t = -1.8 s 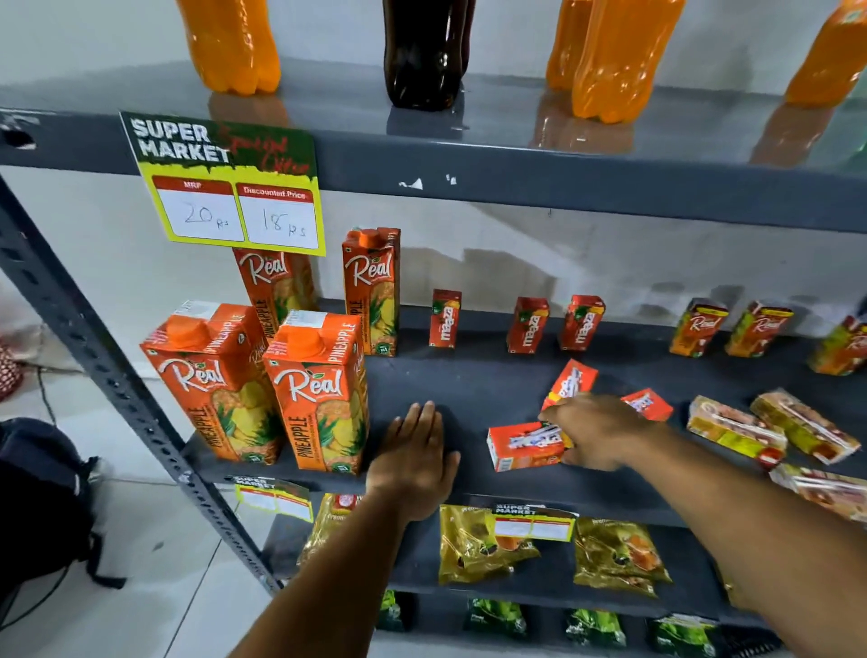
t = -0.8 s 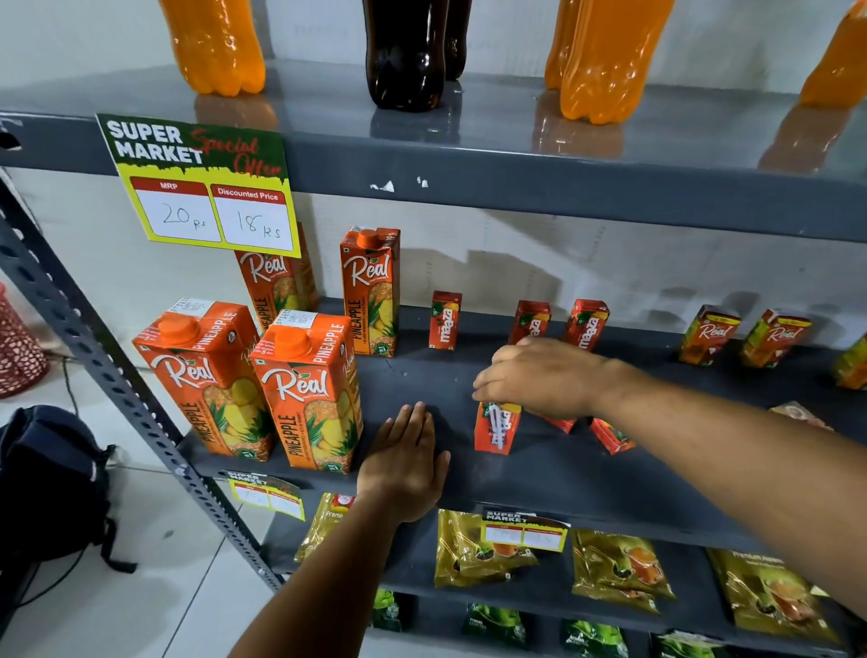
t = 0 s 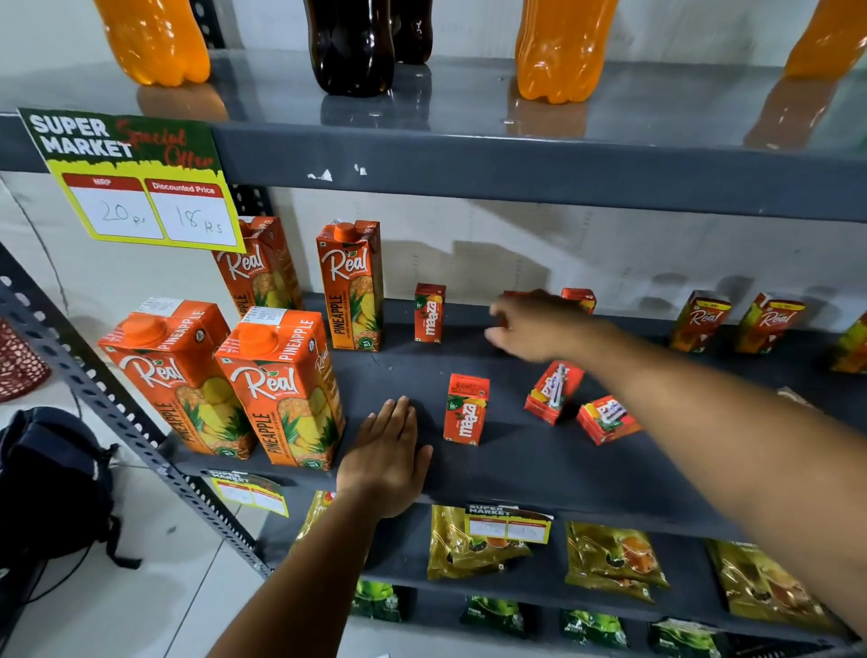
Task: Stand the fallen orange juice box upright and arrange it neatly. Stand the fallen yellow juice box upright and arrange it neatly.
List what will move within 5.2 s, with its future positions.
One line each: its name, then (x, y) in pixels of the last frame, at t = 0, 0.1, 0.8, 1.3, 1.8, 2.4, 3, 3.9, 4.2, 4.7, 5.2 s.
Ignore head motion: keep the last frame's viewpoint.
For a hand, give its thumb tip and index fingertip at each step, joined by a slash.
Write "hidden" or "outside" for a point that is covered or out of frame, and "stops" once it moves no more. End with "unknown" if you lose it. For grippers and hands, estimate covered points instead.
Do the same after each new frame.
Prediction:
small orange Maaza juice box: (554, 389) (554, 389) (542, 367) (541, 392) (532, 406) stops
left hand: (428, 440)/(409, 397) (428, 441)/(409, 397) (427, 440)/(409, 397) (427, 440)/(409, 398) (428, 441)/(410, 398) (427, 441)/(410, 399) (427, 441)/(409, 399) (424, 442)/(407, 401) (425, 441)/(406, 400) (426, 442)/(409, 404) (680, 570)/(654, 520)
right hand: (483, 338)/(498, 327) (547, 357)/(526, 337) (526, 381)/(553, 359) (511, 392)/(564, 380) (542, 404)/(517, 355) (562, 395)/(512, 388) (621, 433)/(597, 402) (596, 384)/(633, 366) (620, 409)/(590, 374) (657, 391)/(596, 358) outside/(850, 372)

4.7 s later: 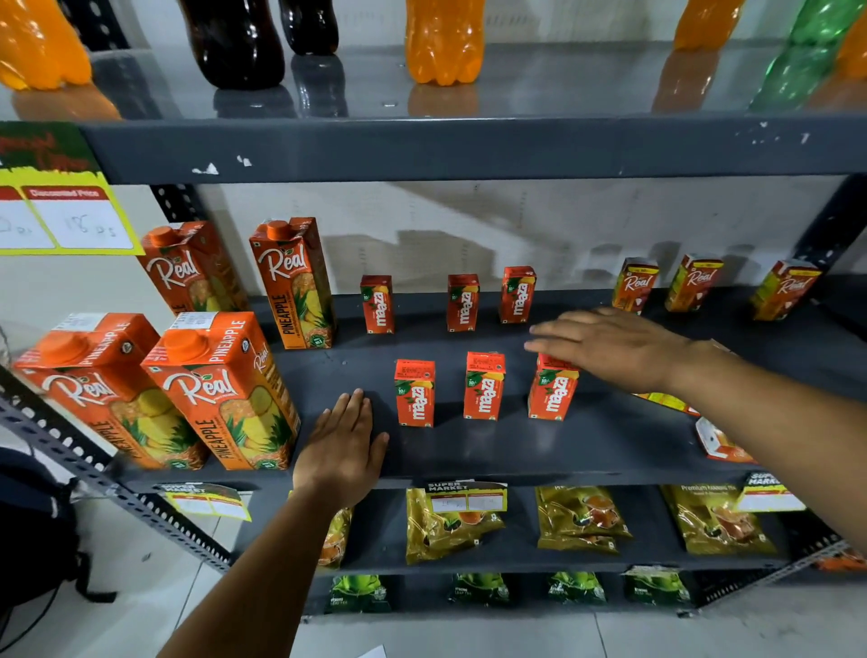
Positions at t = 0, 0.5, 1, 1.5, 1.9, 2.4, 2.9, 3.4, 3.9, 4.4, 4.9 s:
small yellow Real juice box: (732, 371) (732, 371) (741, 371) (807, 357) (849, 367) (860, 364) (861, 359) outside outside stops
small yellow Real juice box: (667, 400) (667, 400) (667, 400) (667, 400) (667, 400) (667, 400) (667, 400) (667, 400) (664, 382) (752, 360) (765, 361)
left hand: (382, 429)/(364, 395) (621, 515)/(599, 474) (670, 439)/(628, 401) (667, 436)/(629, 397) (670, 435)/(630, 397) stops
right hand: (590, 354)/(532, 330) (788, 357)/(758, 318) (742, 395)/(755, 381) (824, 366)/(804, 341) (861, 347)/(807, 332) outside/(818, 326) (863, 352)/(817, 312) (813, 333)/(804, 300) (683, 410)/(683, 383) (764, 349)/(739, 344) (783, 334)/(737, 332)

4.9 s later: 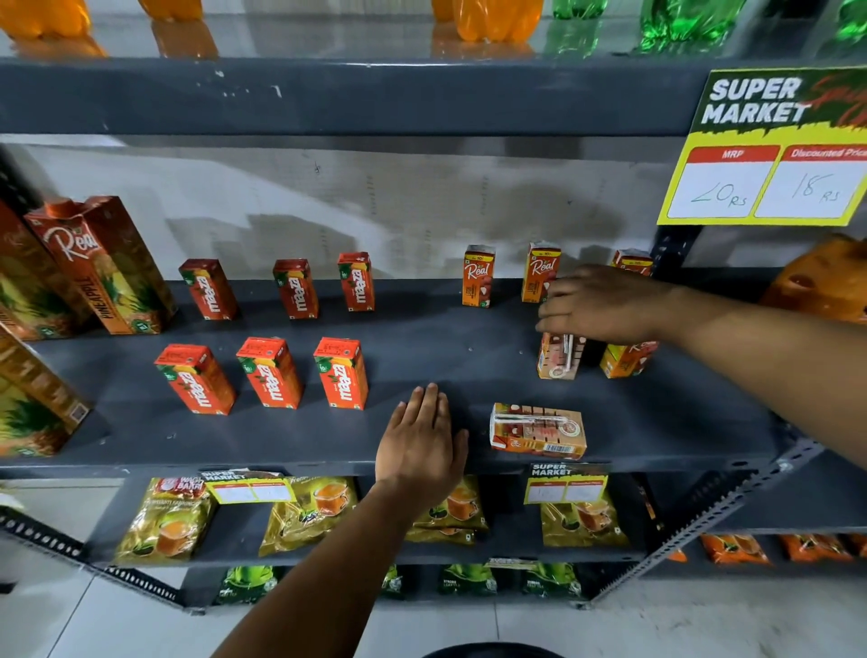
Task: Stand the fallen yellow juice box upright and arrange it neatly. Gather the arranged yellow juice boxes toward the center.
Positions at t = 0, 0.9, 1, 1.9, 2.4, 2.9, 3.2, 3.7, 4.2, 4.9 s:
small yellow Real juice box: (629, 351) (629, 351) (629, 351) (629, 351) (629, 351) (629, 351) (629, 351) (629, 351) (620, 336) (639, 381)
small yellow Real juice box: (561, 350) (562, 347) (562, 347) (562, 347) (562, 347) (562, 347) (562, 347) (562, 347) (572, 340) (592, 382)
small yellow Real juice box: (538, 430) (538, 430) (536, 428) (489, 346) (488, 356) (493, 365) (501, 360) (500, 353) (513, 348) (541, 386)
left hand: (463, 426)/(439, 386) (463, 427)/(439, 388) (463, 427)/(440, 386) (467, 429)/(443, 383) (465, 430)/(441, 385) (464, 430)/(440, 386) (465, 430)/(441, 386) (493, 407)/(451, 347) (526, 385)/(515, 346) (564, 425)/(554, 384)
right hand: (578, 323)/(539, 320) (539, 407)/(526, 356) (557, 457)/(539, 389) (465, 374)/(500, 352) (459, 359)/(516, 330) (494, 349)/(480, 329) (514, 339)/(475, 335) (654, 358)/(675, 284) (591, 376)/(590, 343) (594, 433)/(597, 395)

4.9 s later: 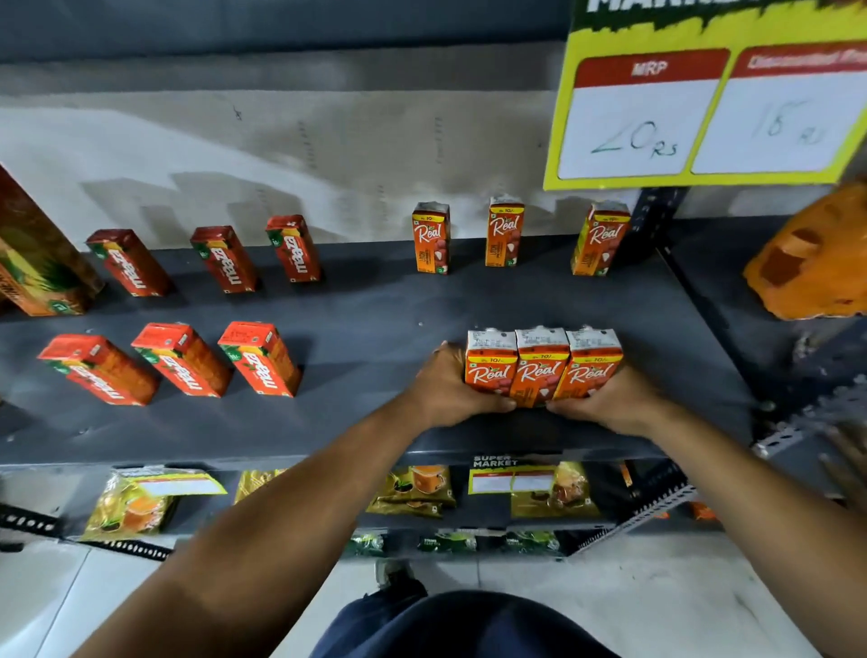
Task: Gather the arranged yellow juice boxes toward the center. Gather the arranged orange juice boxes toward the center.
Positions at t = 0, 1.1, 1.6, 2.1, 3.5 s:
small orange Maaza juice box: (99, 370) (99, 370) (99, 370) (99, 370) (106, 405)
small orange Maaza juice box: (182, 360) (182, 360) (182, 360) (182, 360) (160, 404)
small orange Maaza juice box: (260, 358) (260, 358) (260, 358) (260, 358) (238, 396)
small yellow Real juice box: (589, 366) (600, 391) (601, 395) (601, 395) hidden
small yellow Real juice box: (538, 366) (547, 391) (548, 396) (548, 396) hidden
small yellow Real juice box: (490, 366) (494, 388) (500, 394) stops
left hand: (511, 411)/(505, 364) (525, 441)/(500, 379) (426, 498)/(374, 390) (75, 403)/outside (145, 442)/(146, 399)
right hand: (547, 418)/(551, 376) (558, 441)/(555, 382) (583, 549)/(589, 503) (310, 493)/(320, 398) (176, 455)/(171, 385)

